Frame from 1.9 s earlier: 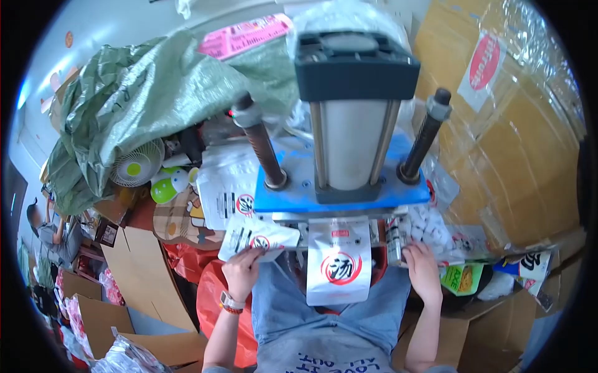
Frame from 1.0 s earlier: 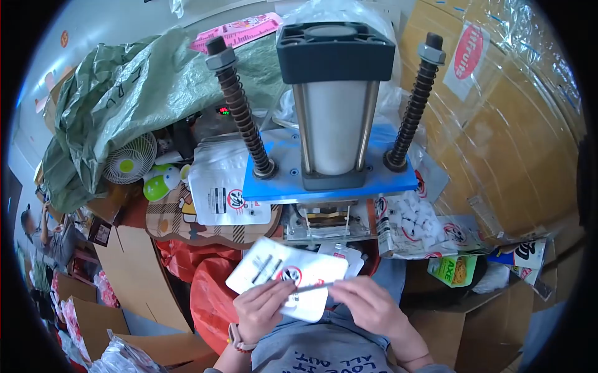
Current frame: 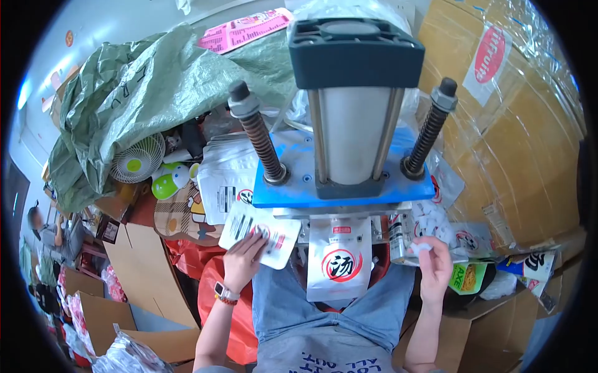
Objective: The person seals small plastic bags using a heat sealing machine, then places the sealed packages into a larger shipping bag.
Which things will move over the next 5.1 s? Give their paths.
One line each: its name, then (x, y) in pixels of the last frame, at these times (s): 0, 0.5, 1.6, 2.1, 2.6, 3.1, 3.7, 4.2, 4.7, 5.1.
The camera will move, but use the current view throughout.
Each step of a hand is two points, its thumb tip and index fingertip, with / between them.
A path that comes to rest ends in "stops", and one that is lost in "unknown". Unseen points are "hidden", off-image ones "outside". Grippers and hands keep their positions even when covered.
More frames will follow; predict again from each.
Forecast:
white printed pouch: (261, 236) (314, 323) (338, 265) hidden hidden hidden hidden hidden hidden hidden
white printed pouch: (234, 196) (234, 196) (266, 250) (341, 286) (338, 259) (338, 259) hidden hidden hidden hidden
white printed pouch: hidden hidden (238, 198) (238, 198) (238, 198) (271, 254) (338, 265) (337, 259) (337, 259) hidden
white printed pouch: hidden hidden hidden hidden hidden (237, 199) (237, 199) (249, 219) (293, 310) (340, 271)
small white plastic spout: (421, 248) (339, 346) hidden hidden hidden hidden hidden hidden hidden hidden
small white plastic spout: hidden hidden (409, 298) (352, 261) hidden hidden hidden hidden hidden hidden
small white plastic spout: hidden hidden hidden hidden hidden (366, 289) (339, 215) hidden hidden hidden
small white plastic spout: hidden hidden hidden hidden hidden hidden hidden (415, 256) (374, 235) (339, 217)
left hand: (265, 256)/(262, 236) (302, 322)/(310, 314) (255, 274)/(263, 259) (329, 286)/(328, 283) (289, 219)/(283, 212) (262, 278)/(273, 265) (328, 253)/(332, 255) (269, 241)/(257, 213) (294, 309)/(307, 298) (330, 257)/(335, 256)
right hand: (422, 253)/(423, 242) (343, 349)/(342, 347) (392, 300)/(396, 285) (352, 290)/(366, 255) (413, 248)/(414, 237) (364, 299)/(370, 291) (445, 270)/(454, 247) (415, 264)/(414, 250) (332, 336)/(336, 328) (409, 268)/(433, 237)

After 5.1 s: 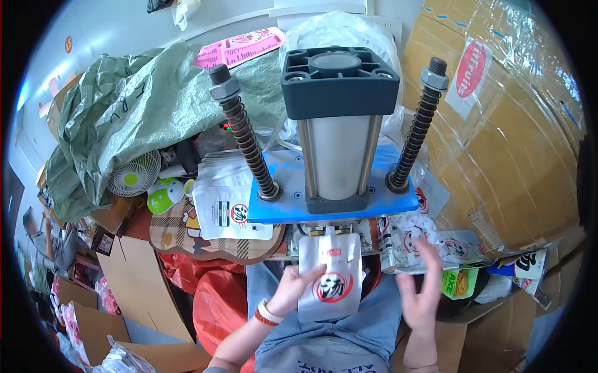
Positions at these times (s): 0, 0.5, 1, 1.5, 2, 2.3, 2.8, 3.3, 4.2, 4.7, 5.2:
white printed pouch: (330, 278) (324, 264) (324, 264) hidden hidden hidden hidden hidden hidden hidden hidden
white printed pouch: (234, 214) (236, 217) (278, 275) (331, 276) (331, 270) (331, 270) hidden hidden hidden hidden hidden
white printed pouch: hidden hidden (232, 213) (232, 213) (244, 225) (259, 261) (335, 294) (333, 269) (336, 275) hidden hidden
white printed pouch: hidden hidden hidden hidden hidden (232, 210) (232, 210) (232, 210) (315, 314) (334, 271) (333, 274)
white printed pouch: hidden hidden hidden hidden hidden hidden hidden hidden (229, 214) (229, 214) (245, 246)
small white plastic spout: hidden (406, 267) (370, 249) (333, 229) hidden hidden hidden hidden hidden hidden hidden
small white plastic spout: hidden hidden hidden hidden (402, 265) (381, 300) (350, 282) (345, 270) (336, 248) hidden hidden
left hand: (322, 268)/(327, 267) (268, 254)/(248, 224) (270, 296)/(281, 287) (323, 265)/(327, 267) (264, 253)/(252, 226) (257, 281)/(260, 270) (326, 305)/(327, 300) (314, 254)/(316, 252) (300, 325)/(305, 317) (320, 258)/(324, 263) (254, 266)/(259, 251)
right hand: (397, 275)/(418, 245) (402, 273)/(400, 264) (314, 308)/(311, 293) (411, 273)/(424, 249) (398, 271)/(400, 261) (362, 311)/(383, 288) (340, 302)/(350, 276) (384, 267)/(394, 260) (344, 353)/(343, 345) (407, 253)/(413, 247) (403, 279)/(412, 258)

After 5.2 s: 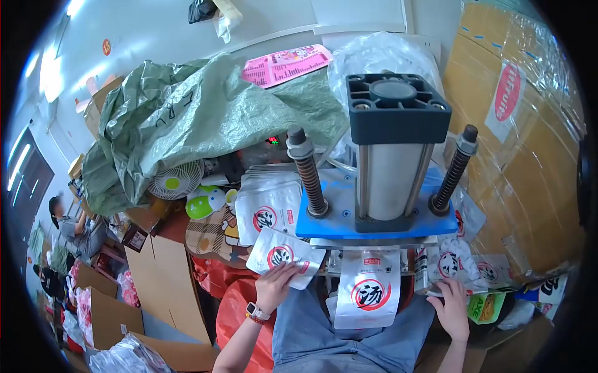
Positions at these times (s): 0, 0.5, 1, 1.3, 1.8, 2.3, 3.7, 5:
white printed pouch: (285, 258) (296, 269) (347, 305) (371, 310) (367, 289) (364, 283) (358, 301) hidden
clear plastic bag of pouches: hidden hidden hidden hidden hidden (336, 322) (356, 310) (350, 308)
left hand: (290, 278)/(298, 265) (290, 281)/(288, 274) (334, 324)/(345, 318) (362, 310)/(364, 311) (360, 269)/(363, 268) (321, 293)/(312, 292) (378, 307)/(373, 307) (358, 294)/(355, 290)
right hand: (434, 301)/(444, 281) (435, 283)/(435, 274) (383, 346)/(374, 336) (387, 322)/(400, 296) (357, 349)/(357, 336) (349, 327)/(347, 313) (394, 347)/(396, 348) (358, 305)/(351, 300)

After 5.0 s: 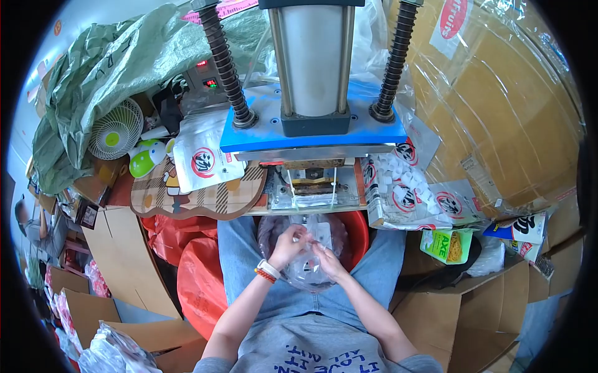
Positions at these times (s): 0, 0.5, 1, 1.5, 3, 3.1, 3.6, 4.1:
clear plastic bag of pouches: (304, 252) (305, 252) (307, 252) (306, 251) (307, 252) (309, 252) (313, 252) (322, 258)
left hand: (309, 235)/(306, 231) (303, 261)/(302, 256) (312, 231)/(317, 232) (309, 234)/(308, 234) (313, 238)/(316, 240) (315, 239)/(317, 241) (297, 225)/(296, 224) (302, 222)/(293, 212)
right hand: (311, 248)/(304, 244) (320, 262)/(317, 263) (317, 248)/(318, 240) (314, 236)/(310, 236) (314, 243)/(317, 243) (316, 245)/(319, 243) (320, 228)/(321, 226) (332, 304)/(336, 306)

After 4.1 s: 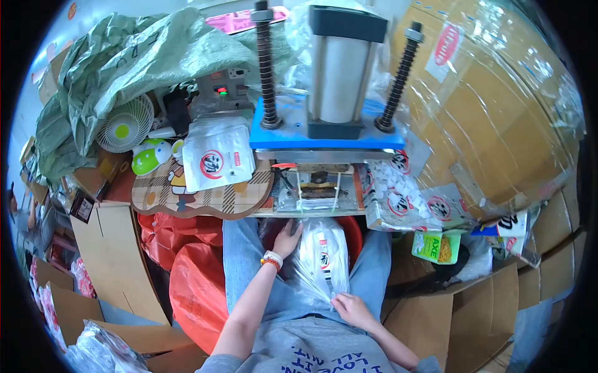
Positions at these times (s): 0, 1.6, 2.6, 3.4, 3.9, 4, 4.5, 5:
empty clear plastic bag: hidden (294, 245) (287, 256) (303, 255) (315, 248) (314, 251) (299, 249) (309, 252)
left hand: (302, 227)/(292, 218) (268, 229)/(265, 226) (266, 235)/(262, 230) (278, 209)/(273, 205) (273, 214)/(270, 210) (273, 216)/(270, 211) (276, 213)/(273, 207) (264, 223)/(258, 212)
right hand: (332, 302)/(336, 304) (442, 325)/(454, 310) (297, 240)/(298, 240) (327, 294)/(328, 289) (364, 229)/(369, 220) (358, 227)/(363, 219) (344, 217)/(348, 212) (355, 217)/(356, 212)

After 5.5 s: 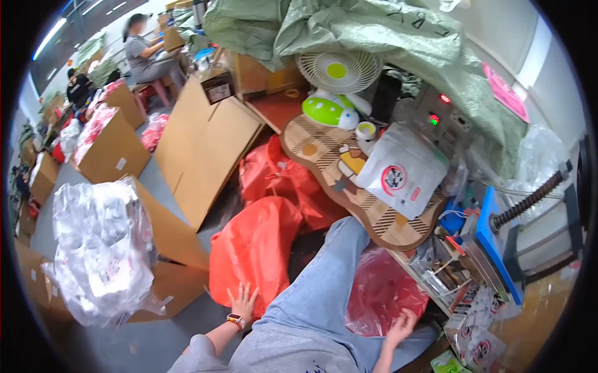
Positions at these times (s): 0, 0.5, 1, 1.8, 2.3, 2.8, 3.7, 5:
red woven sack: (252, 254) (250, 266) (249, 257) (255, 239) (251, 228) (266, 238) (286, 277) (286, 277)
stack of white printed pouches: hidden hidden hidden hidden hidden (276, 239) (359, 344) (336, 313)
left hand: (253, 308)/(256, 287) (265, 215)/(277, 200) (237, 251)/(236, 249) (285, 214)/(280, 215) (283, 213)/(278, 213) (267, 257)/(256, 252) (340, 330)/(346, 318) (325, 285)/(334, 287)
right hand: (402, 315)/(403, 310) (281, 245)/(290, 227) (290, 250)/(286, 228) (296, 199)/(296, 190) (307, 212)/(308, 205) (323, 223)/(327, 209) (378, 358)/(370, 333) outside

